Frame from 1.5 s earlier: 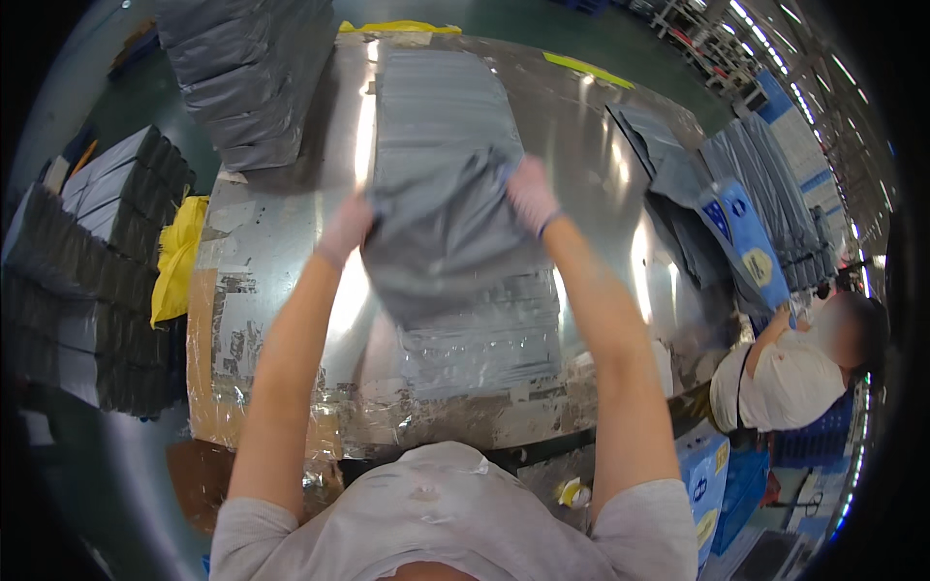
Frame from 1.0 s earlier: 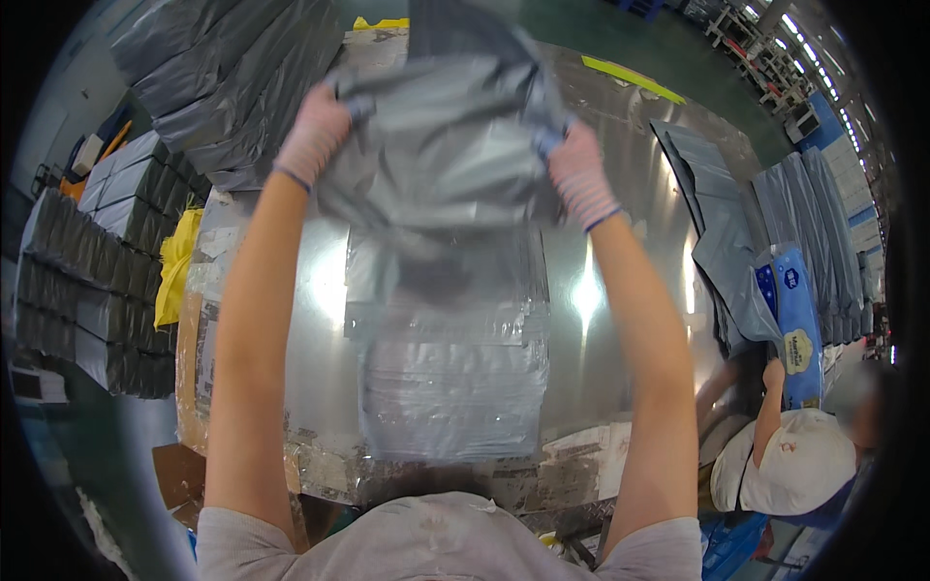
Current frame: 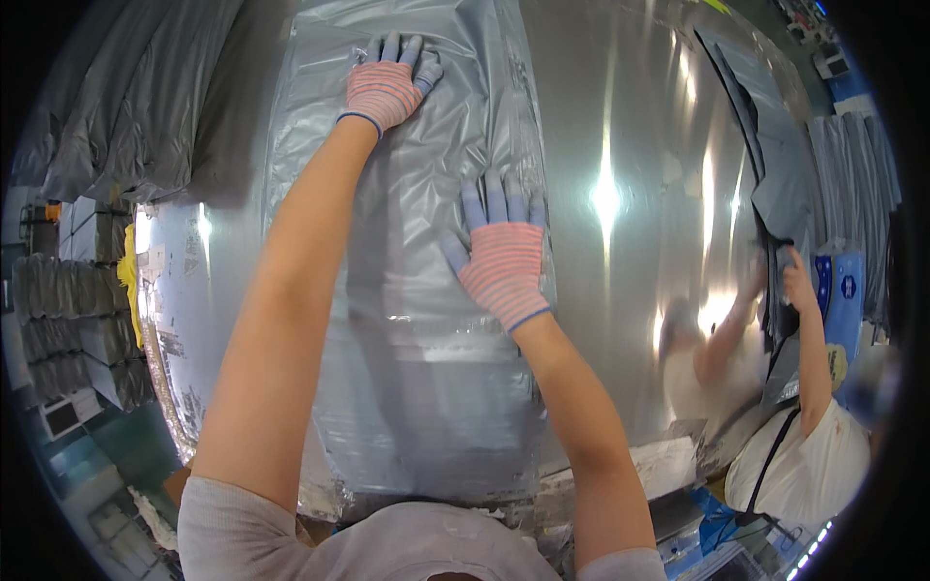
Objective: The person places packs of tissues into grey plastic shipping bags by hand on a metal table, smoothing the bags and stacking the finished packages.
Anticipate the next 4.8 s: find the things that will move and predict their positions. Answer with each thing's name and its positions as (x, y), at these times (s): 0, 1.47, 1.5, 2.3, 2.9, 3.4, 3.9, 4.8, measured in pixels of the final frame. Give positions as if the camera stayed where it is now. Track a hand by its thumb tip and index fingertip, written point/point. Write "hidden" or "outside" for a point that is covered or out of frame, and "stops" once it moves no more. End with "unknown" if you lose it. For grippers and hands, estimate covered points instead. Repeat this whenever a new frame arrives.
grey plastic shipping bag: (414, 167) (271, 253) (271, 253) (271, 253) (271, 253) (271, 253) (271, 253) (391, 173)
blue Manhua tissue pack: hidden (649, 539) (649, 536) (539, 338) (440, 434) (391, 465) (384, 452) (384, 452)
left hand: (436, 76)/(415, 39) (409, 512)/(403, 500) (413, 510)/(407, 497) (236, 567)/(231, 548) (383, 485)/(360, 445) (351, 515)/(338, 483) (288, 361)/(280, 338) (304, 259)/(303, 249)
right hand: (456, 233)/(476, 178) (689, 503)/(689, 503) (684, 504)/(685, 503) (540, 219)/(565, 193) (493, 464)/(541, 429) (439, 520)/(468, 494) (480, 275)/(490, 265) (493, 291)/(495, 274)

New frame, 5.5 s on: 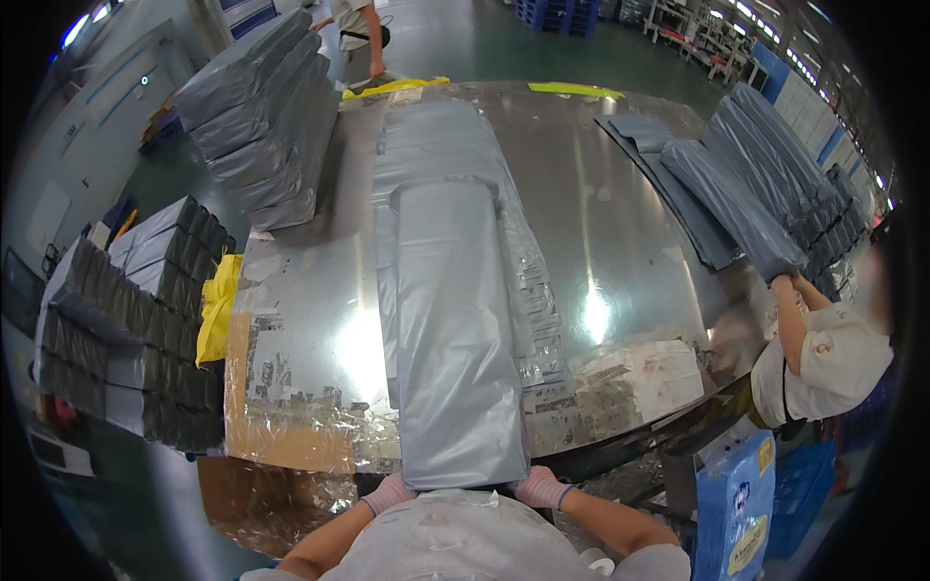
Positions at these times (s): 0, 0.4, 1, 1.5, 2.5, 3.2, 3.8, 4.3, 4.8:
grey plastic shipping bag: (458, 327) (434, 322) (434, 365) (431, 381) (431, 367) (433, 351) (440, 357) stops
clear adhesive backing strip: hidden hidden hidden (480, 472) (240, 567) (225, 557) (209, 546) (225, 536) (230, 535)
left hand: (424, 491)/(425, 481) (402, 460)/(401, 450) (448, 464)/(442, 456) (498, 486)/(495, 482) (234, 576)/(232, 568) outside (199, 546)/(197, 544) (206, 514)/(194, 495) (215, 518)/(178, 491)
right hand: (512, 487)/(515, 487) (495, 464)/(491, 458) (525, 468)/(518, 459) (523, 471)/(516, 462) (523, 454)/(525, 420) (533, 444)/(528, 438) (533, 439)/(529, 437) (528, 444)/(531, 445) (537, 446)/(531, 441)

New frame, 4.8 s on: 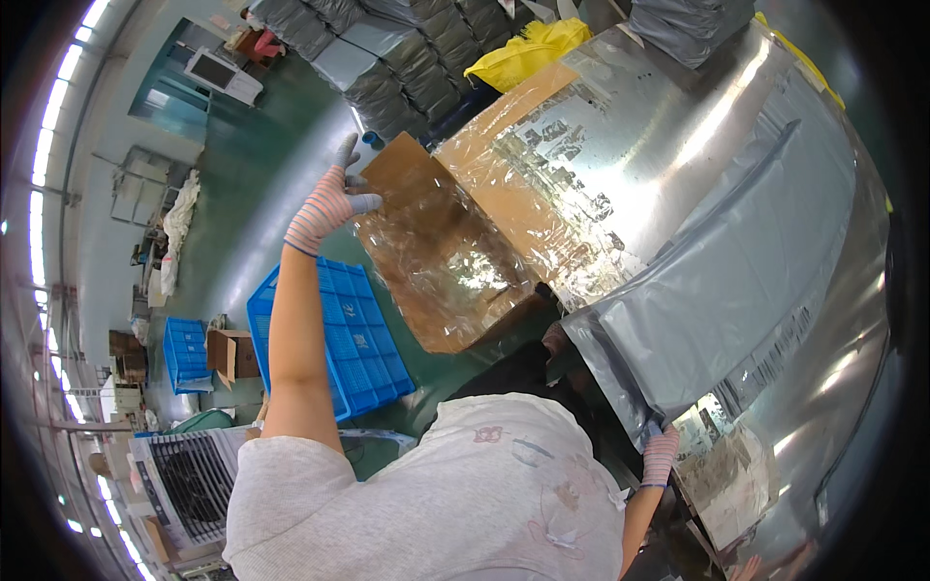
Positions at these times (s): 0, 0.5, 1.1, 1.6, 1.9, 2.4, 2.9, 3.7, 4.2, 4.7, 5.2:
grey plastic shipping bag: (712, 283) (710, 281) (712, 279) (711, 280) (719, 275) (727, 281) (729, 290) (735, 277) (753, 271) (655, 143) (576, 99)
left hand: (372, 192)/(358, 139) (364, 167)/(357, 126) (402, 221)/(417, 142) (343, 259)/(340, 245) (536, 248)/(540, 215) (663, 350)/(709, 337) (596, 302)/(590, 315) (672, 243)/(666, 244) (697, 238)/(698, 247) (565, 113)/(575, 115) (559, 182)/(541, 149)
right hand: (651, 429)/(651, 419) (655, 426)/(657, 419) (652, 422)/(655, 421) (652, 420)/(654, 416) (650, 431)/(646, 431) (675, 422)/(667, 419) (704, 416)/(697, 415) (722, 376)/(718, 363) (766, 354)/(764, 342) (659, 263)/(684, 245) (597, 335)/(604, 324)

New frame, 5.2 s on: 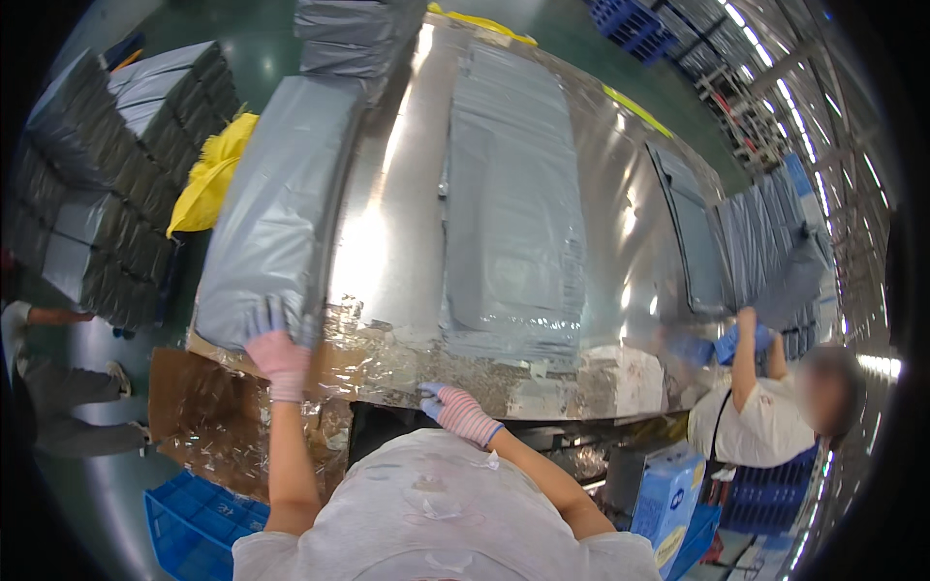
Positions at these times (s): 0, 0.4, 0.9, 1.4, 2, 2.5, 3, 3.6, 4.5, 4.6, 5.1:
grey plastic shipping bag: (276, 211) (247, 201) stops
grey plastic shipping bag: (511, 232) (511, 232) (547, 233) (553, 191) (575, 199) (544, 172) (544, 172) (568, 179) (555, 164) (552, 171) (552, 186)
blue Manhua tissue pack: (668, 504) (668, 504) (668, 504) (666, 510) (686, 402) (559, 303) (502, 335) (466, 344) stops
left hand: (306, 315)/(273, 295) (316, 299)/(292, 270) (506, 237)/(496, 209) (525, 189)/(518, 163) (532, 243)/(515, 217) (515, 380)/(496, 354) (467, 374)/(447, 350) (447, 244)/(442, 229) (468, 169)/(465, 163) (465, 178)/(463, 170) (439, 252)/(434, 248)
right hand: (424, 404)/(421, 390) (462, 372)/(458, 365) (615, 399)/(625, 385) (659, 480)/(661, 476) (656, 322)/(657, 315) (604, 312)/(616, 316) (534, 376)/(551, 373) (568, 248)/(566, 250) (572, 218)/(573, 217) (571, 234)/(573, 230) (552, 284)/(549, 285)

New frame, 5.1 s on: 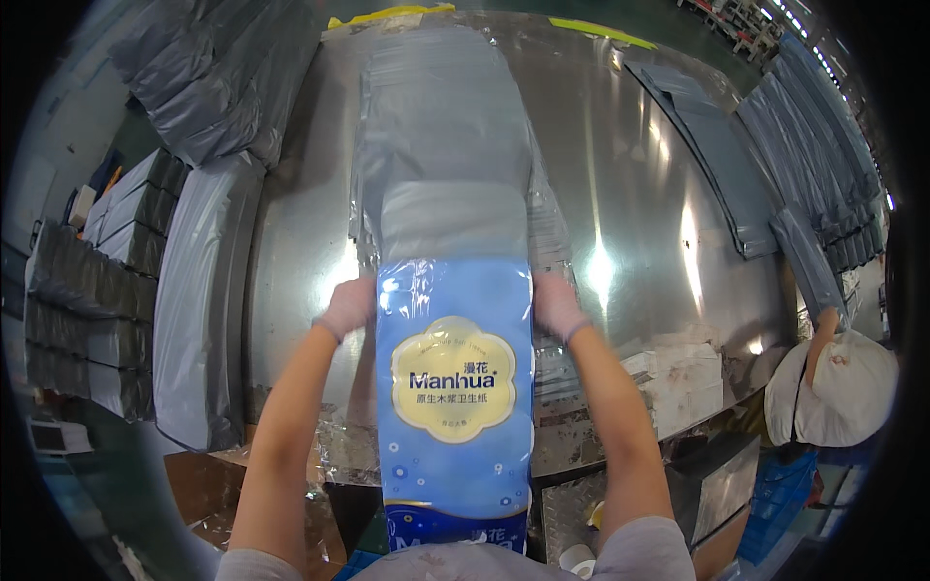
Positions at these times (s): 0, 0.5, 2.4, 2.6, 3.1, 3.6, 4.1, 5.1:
grey plastic shipping bag: (450, 182) (451, 357) (392, 450) (390, 449) (404, 438) (411, 396) (379, 393) (428, 328)
clear adhesive backing strip: hidden hidden (297, 510) (270, 512) hidden hidden hidden hidden
left hand: (376, 302)/(373, 297) (393, 509)/(392, 505) (298, 512)/(291, 502) (262, 513)/(262, 507) (391, 462)/(358, 407) (285, 454)/(278, 438) (341, 494)/(345, 495) (357, 370)/(367, 367)
right hand: (533, 293)/(533, 293) (523, 521)/(527, 519) (510, 497)/(509, 482) (513, 482)/(522, 464) (524, 471)/(517, 467) (540, 418)/(528, 426) (494, 435)/(521, 394) (519, 393)/(527, 372)

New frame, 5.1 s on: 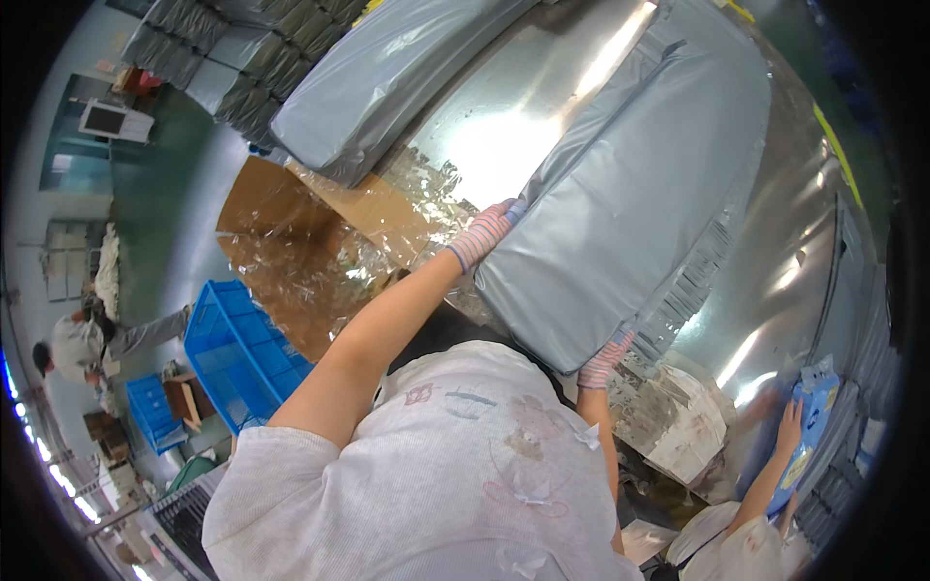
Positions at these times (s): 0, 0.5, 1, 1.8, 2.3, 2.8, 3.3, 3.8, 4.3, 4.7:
grey plastic shipping bag: (618, 218) (621, 181) (421, 39) (371, 41) (387, 58) (423, 4) stops
grey plastic shipping bag: hidden hidden (626, 130) (626, 130) (626, 130) (640, 189) (688, 145) (701, 112) (733, 146) (728, 152)
blue Manhua tissue pack: hidden hidden hidden hidden hidden (760, 506) (760, 506) (760, 506) (760, 506) (738, 573)
left hand: (516, 203)/(516, 207) (539, 144)/(576, 149) (253, 72)/(296, 54) (242, 117)/(266, 109) (283, 155)/(297, 155) (450, 239)/(446, 220) (642, 197)/(639, 159) (696, 99)/(693, 69) (669, 209)/(681, 176) (651, 272)/(665, 240)
right hand: (609, 327)/(621, 317) (665, 292)/(663, 268) (385, 197)/(444, 118) (304, 157)/(372, 124) (361, 152)/(395, 127) (703, 221)/(710, 223) (714, 132)/(716, 136) (793, 193)/(795, 185) (704, 524)/(701, 534) (668, 538)/(671, 537)

